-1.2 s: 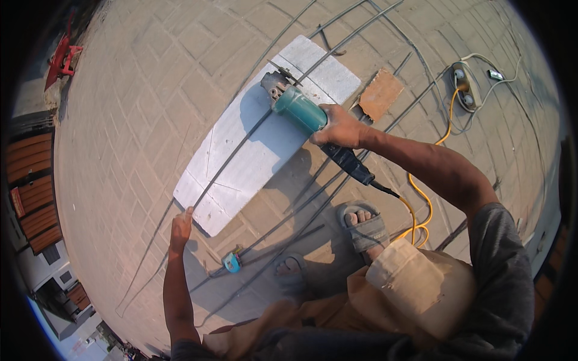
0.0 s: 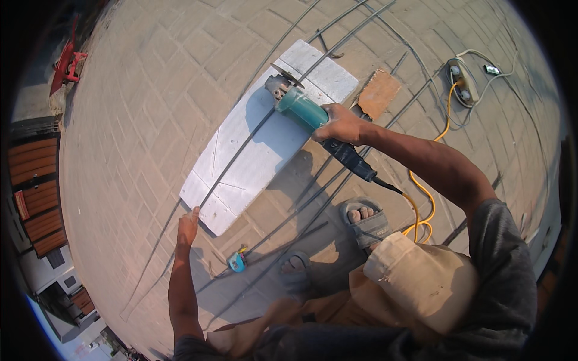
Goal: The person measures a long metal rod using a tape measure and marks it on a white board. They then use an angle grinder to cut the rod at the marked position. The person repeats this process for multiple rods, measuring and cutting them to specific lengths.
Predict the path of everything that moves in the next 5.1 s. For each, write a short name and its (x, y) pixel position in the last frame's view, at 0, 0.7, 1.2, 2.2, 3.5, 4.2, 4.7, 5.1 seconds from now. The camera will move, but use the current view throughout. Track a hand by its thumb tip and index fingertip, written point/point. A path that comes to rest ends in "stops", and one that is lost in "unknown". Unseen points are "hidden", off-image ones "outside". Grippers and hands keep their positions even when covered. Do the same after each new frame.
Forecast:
teal angle grinder: (318, 122) (319, 123) (320, 122) (321, 122) (317, 120) (317, 119) (296, 116) (267, 103)
left hand: (196, 208)/(195, 218) (196, 208)/(195, 219) (197, 207)/(196, 218) (197, 207)/(195, 219) (197, 207)/(196, 218) (197, 206)/(196, 217) (197, 205)/(195, 219) (215, 126)/(244, 118)
right hand: (316, 135)/(316, 125) (317, 136)/(317, 127) (317, 134)/(317, 124) (318, 136)/(317, 124) (314, 132)/(314, 122) (313, 131)/(313, 123) (293, 131)/(293, 117) (253, 120)/(271, 97)

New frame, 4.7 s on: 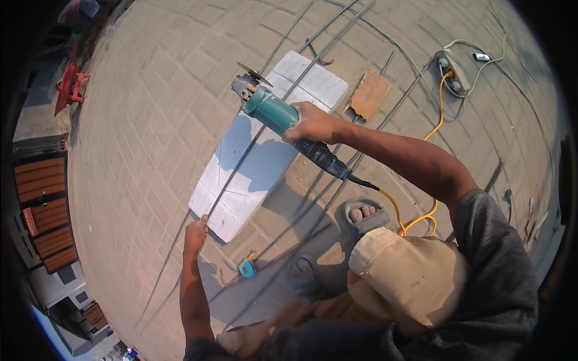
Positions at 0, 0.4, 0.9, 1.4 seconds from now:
teal angle grinder: (289, 124) (260, 113) (246, 140) (247, 142)
left hand: (204, 216)/(203, 230) (213, 138)/(241, 130) (226, 117)/(242, 111) (232, 125)/(250, 123)
right hand: (286, 138)/(286, 125) (247, 130)/(264, 108) (287, 150)/(265, 147) (284, 167)/(268, 165)

